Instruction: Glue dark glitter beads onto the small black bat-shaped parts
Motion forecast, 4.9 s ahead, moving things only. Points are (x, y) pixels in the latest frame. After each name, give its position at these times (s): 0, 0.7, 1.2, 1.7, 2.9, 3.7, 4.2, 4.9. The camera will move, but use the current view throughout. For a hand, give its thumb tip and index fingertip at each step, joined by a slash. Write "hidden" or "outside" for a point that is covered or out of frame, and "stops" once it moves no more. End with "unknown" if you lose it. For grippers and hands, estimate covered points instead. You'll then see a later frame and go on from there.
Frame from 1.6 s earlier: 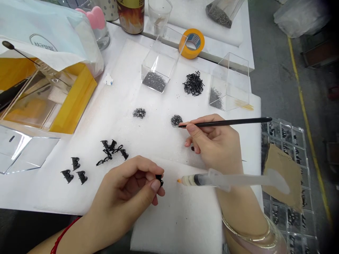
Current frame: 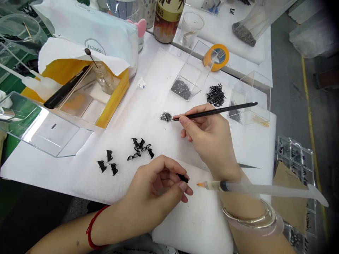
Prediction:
black tweezers: (215, 111) (214, 112) (213, 112) (212, 113) (229, 113) (229, 147) (235, 152) (233, 152)
small black bat-shaped part: (183, 179) (183, 179) (183, 179) (183, 181) (184, 177) (195, 177) (197, 179) (197, 179)
left hand: (188, 182)/(186, 177) (188, 184)/(186, 178) (189, 186)/(186, 178) (189, 189)/(186, 180) (187, 177)/(186, 171) (185, 175)/(190, 167) stops
right hand: (181, 116)/(187, 116) (180, 116)/(188, 117) (180, 117)/(189, 117) (180, 117)/(188, 117) (194, 121)/(204, 121) (201, 160)/(210, 157) (204, 164)/(217, 160) (206, 164)/(214, 156)

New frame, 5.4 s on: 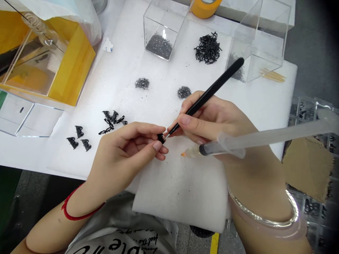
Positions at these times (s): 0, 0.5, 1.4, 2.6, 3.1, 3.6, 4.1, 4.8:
black tweezers: (206, 97) (206, 96) (200, 99) (231, 88) (235, 86) (226, 98) (235, 101) (238, 101)
small black bat-shaped part: (161, 138) (161, 138) (159, 141) hidden (95, 135) stops
small black bat-shaped part: hidden hidden hidden (114, 139) (159, 165) (163, 137) stops
left hand: (164, 143)/(167, 132) (164, 142)/(167, 132) (163, 146)/(167, 138) (113, 145)/(113, 143) (164, 161)/(167, 163) (168, 135)/(164, 126) (171, 136)/(162, 131) (171, 137)/(160, 131)
right hand: (173, 118)/(189, 114) (173, 122)/(187, 115) (175, 115)/(181, 118) (191, 97)/(198, 100) (195, 93)/(203, 97) (199, 100)/(204, 107) (190, 109)/(200, 115) (185, 115)/(191, 119)

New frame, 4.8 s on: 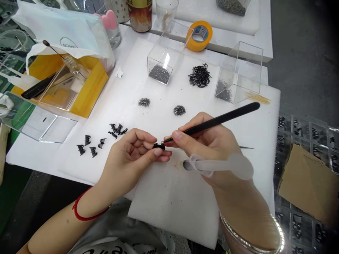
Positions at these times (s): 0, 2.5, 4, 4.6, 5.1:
black tweezers: (212, 123) (181, 83) (183, 83) (171, 96) (166, 106)
small black bat-shaped part: (159, 147) hidden (141, 168) (143, 157) (140, 151)
right hand: (174, 131)/(180, 134) (156, 96)/(161, 95) (158, 95)/(163, 94) (150, 113)/(159, 113) (148, 140)/(154, 130)

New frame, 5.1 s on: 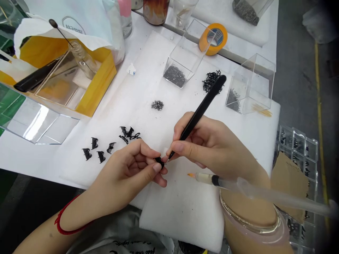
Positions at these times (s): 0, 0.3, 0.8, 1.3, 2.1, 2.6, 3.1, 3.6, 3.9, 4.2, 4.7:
black tweezers: (196, 118) (196, 118) (198, 117) (200, 117) (199, 119) (202, 111) (202, 104) (196, 104) (196, 103) (195, 103) (205, 104)
small black bat-shaped part: (159, 162) (160, 163) (159, 162) (159, 161) (159, 162) (122, 159) (117, 148) (114, 139) (113, 135) stops
small black bat-shaped part: hidden hidden hidden hidden hidden hidden hidden (122, 137) (141, 158) (161, 189) (163, 182)
left hand: (163, 163)/(156, 163) (163, 163)/(156, 164) (163, 161)/(157, 161) (163, 162)/(157, 163) (163, 162)/(156, 163) (121, 164)/(123, 152) (115, 139)/(117, 132) (117, 139)/(118, 140) (133, 164)/(131, 173) (162, 202)/(154, 202) (179, 200)/(166, 185)
right hand: (170, 151)/(180, 142) (168, 149)/(177, 143) (170, 150)/(178, 144) (169, 147)/(179, 139) (170, 148)/(178, 142) (179, 114)/(185, 123) (169, 109)/(173, 110) (167, 110)/(171, 111) (167, 108)/(171, 110) (167, 110)/(170, 110) (179, 109)/(185, 111)

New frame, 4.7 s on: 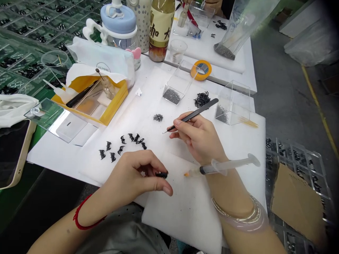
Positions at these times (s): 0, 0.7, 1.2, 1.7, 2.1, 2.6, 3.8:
black tweezers: (191, 116) (191, 122) (187, 123) (187, 124) (189, 123) (188, 124) (219, 114)
small black bat-shaped part: (162, 175) (155, 153) (156, 157) (156, 158) (156, 157) (157, 157) (167, 158)
left hand: (174, 190)/(165, 177) (163, 157)/(158, 150) (164, 161)/(154, 155) (164, 162)/(153, 157) (163, 161)/(152, 157) (165, 162)/(154, 157) (168, 163)/(171, 153)
right hand: (173, 119)/(179, 120) (174, 125)/(181, 126) (168, 135)/(173, 134) (165, 135)/(170, 137) (164, 138)/(170, 138) (165, 138)/(171, 137) (189, 117)/(195, 117)

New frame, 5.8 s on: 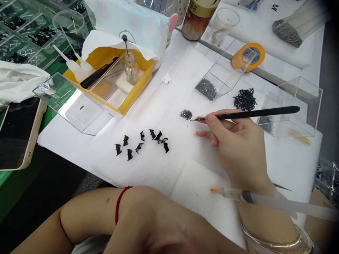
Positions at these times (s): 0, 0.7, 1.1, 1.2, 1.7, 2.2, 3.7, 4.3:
black tweezers: (246, 114) (247, 115) (251, 116) (251, 118) (248, 131) (252, 133) (251, 136) (237, 129)
small black bat-shaped part: hidden hidden hidden (205, 202) (187, 160) (188, 161) (188, 163) (133, 142)
right hand: (208, 114)/(211, 116) (206, 113)/(208, 116) (217, 115)/(220, 117) (223, 118)/(227, 122) (212, 146)/(217, 143) (210, 150)/(218, 150) (214, 152)/(218, 150) (209, 133)/(209, 135)

